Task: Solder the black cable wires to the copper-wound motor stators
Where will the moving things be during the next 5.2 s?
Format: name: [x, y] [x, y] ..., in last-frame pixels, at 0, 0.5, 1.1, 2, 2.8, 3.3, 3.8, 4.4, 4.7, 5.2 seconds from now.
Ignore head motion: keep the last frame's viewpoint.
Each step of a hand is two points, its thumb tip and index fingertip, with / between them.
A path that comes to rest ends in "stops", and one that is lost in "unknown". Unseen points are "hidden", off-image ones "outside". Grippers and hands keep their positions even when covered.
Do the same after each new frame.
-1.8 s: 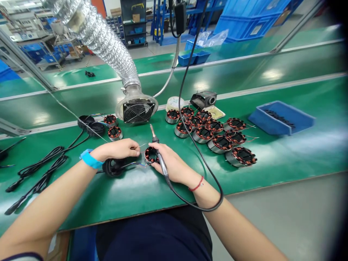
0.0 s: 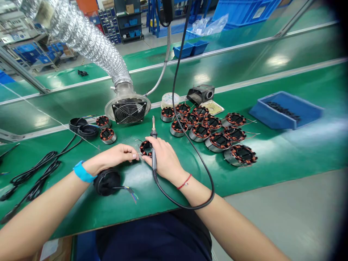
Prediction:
soldering iron: [154, 149] [155, 150] [157, 154] [142, 162] [142, 164] [153, 161] [168, 162] [166, 158] [168, 155] [174, 162]
black motor cap with cable: [107, 182] [107, 182] [106, 183] [106, 170] [111, 177] [111, 176] [111, 170] [111, 176] [112, 173] [115, 172]
solder wire: [63, 125] [65, 124] [72, 126] [53, 125] [56, 125] [58, 119] [58, 119] [59, 122] [62, 123] [76, 125]
left hand: [141, 158]/[136, 162] [131, 168]/[133, 174] [123, 193]/[125, 195] [120, 164]/[121, 169] [124, 163]/[121, 171] [129, 156]/[128, 159] [131, 150]/[131, 152] [127, 153]/[128, 156] [129, 151]/[129, 154] [132, 151]/[131, 154]
right hand: [145, 156]/[145, 139] [148, 157]/[144, 139] [148, 155]/[142, 145] [127, 163]/[130, 146] [129, 167]/[131, 151] [141, 154]/[141, 144] [157, 162]/[157, 154] [154, 158]/[158, 150] [155, 151]/[159, 146] [155, 157]/[159, 152]

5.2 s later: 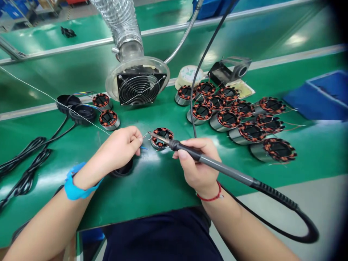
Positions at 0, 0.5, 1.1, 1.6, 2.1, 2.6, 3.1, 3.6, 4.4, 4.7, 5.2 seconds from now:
soldering iron: [204, 159] [204, 158] [204, 158] [202, 159] [204, 158] [173, 144] [170, 142] [163, 143] [173, 143] [173, 144] [164, 139]
solder wire: [60, 103] [73, 111] [75, 112] [76, 112] [77, 113] [70, 108] [65, 105] [66, 107] [63, 101] [64, 107] [69, 112]
left hand: [141, 141]/[141, 145] [142, 140]/[141, 145] [142, 139]/[141, 143] [141, 138]/[141, 142] [142, 137]/[142, 141] [141, 136]/[141, 139] [142, 135]/[141, 137] [146, 137]/[141, 140] [150, 142]/[145, 148] [148, 144]/[143, 148] [143, 140]/[141, 145]
right hand: [175, 151]/[181, 145] [175, 150]/[179, 145] [175, 150]/[179, 145] [174, 151]/[179, 145] [176, 150]/[182, 141] [156, 141]/[153, 123] [155, 142]/[155, 123] [152, 144]/[147, 131] [153, 144]/[158, 122] [156, 142]/[158, 123] [154, 135]/[150, 119]

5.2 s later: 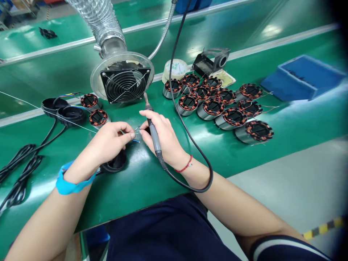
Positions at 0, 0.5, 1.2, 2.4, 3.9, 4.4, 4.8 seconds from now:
soldering iron: [154, 132] [192, 161] [192, 160] [182, 150] [157, 133] [164, 137] [160, 135]
black motor cap with cable: [114, 162] [116, 161] [117, 161] [118, 160] [126, 141] hidden hidden
solder wire: [54, 114] [64, 114] [68, 115] [69, 115] [29, 69] [48, 89] [63, 94]
left hand: [135, 135]/[133, 141] [136, 136]/[134, 140] [135, 135]/[135, 140] [136, 134]/[136, 140] [139, 138]/[140, 134] [137, 142]/[140, 147] [136, 139]/[139, 144]
right hand: [144, 130]/[138, 114] [169, 154]/[169, 146] [170, 154]/[171, 146] [163, 148]/[162, 129] [145, 138]/[140, 118] [153, 141]/[144, 123] [149, 133]/[144, 119]

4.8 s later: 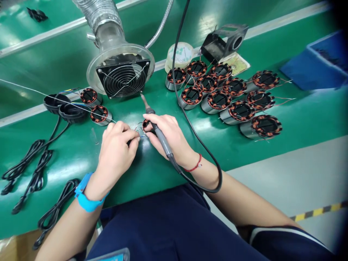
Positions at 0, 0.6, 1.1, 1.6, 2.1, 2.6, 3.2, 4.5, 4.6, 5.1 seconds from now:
soldering iron: [159, 133] [197, 166] [195, 167] [195, 166] [177, 147] [162, 134] [157, 136] [166, 129] [165, 129] [158, 133]
copper-wound motor stator: [148, 127] [153, 127] [153, 127] [153, 127] [151, 127] [149, 128] [149, 134] [153, 134] [152, 135] [148, 133]
solder wire: [60, 100] [89, 105] [97, 112] [100, 112] [95, 108] [51, 98] [33, 71] [33, 71] [21, 64] hidden
left hand: [136, 136]/[139, 141] [137, 134]/[139, 139] [138, 134]/[139, 140] [138, 134]/[139, 139] [138, 133]/[138, 139] [114, 128]/[113, 118] [140, 135]/[134, 143] [134, 127]/[129, 130] [115, 126]/[113, 125] [135, 135]/[133, 137]
right hand: [148, 131]/[143, 117] [172, 160]/[176, 152] [170, 158]/[173, 151] [172, 158]/[172, 150] [162, 141]/[150, 131] [158, 133]/[142, 120] [149, 140]/[142, 124] [159, 130]/[150, 116] [157, 130]/[150, 117] [148, 130]/[141, 120]

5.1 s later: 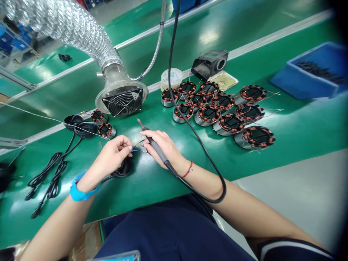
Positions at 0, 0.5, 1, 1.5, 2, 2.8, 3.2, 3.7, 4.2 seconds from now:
soldering iron: [154, 146] [161, 145] [164, 145] [158, 146] [153, 151] [160, 148] [170, 140] [173, 141] [173, 139]
copper-wound motor stator: [148, 145] [150, 148] [152, 149] [150, 146] [146, 147] [112, 145] stops
black motor cap with cable: [123, 167] [128, 163] [122, 167] [123, 164] [121, 168] [87, 163] stops
solder wire: [63, 122] [75, 128] [80, 122] [76, 126] [56, 122] [43, 110] [59, 110] [81, 111] hidden
left hand: [134, 147]/[133, 149] [140, 146]/[139, 149] [140, 152]/[134, 155] [145, 150]/[137, 155] [146, 150]/[140, 158] [64, 124]/[57, 123] outside [99, 117]/[96, 109] [105, 140]/[104, 127]
right hand: [146, 143]/[140, 135] [150, 140]/[144, 132] [153, 140]/[146, 132] [150, 147]/[142, 134] [147, 147]/[139, 142] [151, 145]/[143, 137] [161, 135]/[156, 127] stops

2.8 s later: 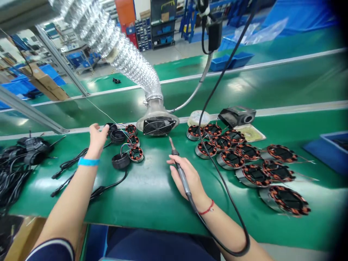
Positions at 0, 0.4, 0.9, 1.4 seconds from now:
soldering iron: [182, 173] [193, 169] [197, 170] [196, 169]
solder wire: [103, 113] [116, 117] [134, 123] hidden
left hand: [108, 126]/[103, 124] [91, 45]/[100, 46] [136, 130]/[136, 123] [131, 148]/[134, 137]
right hand: [173, 167]/[169, 157] [185, 161]/[182, 153] stops

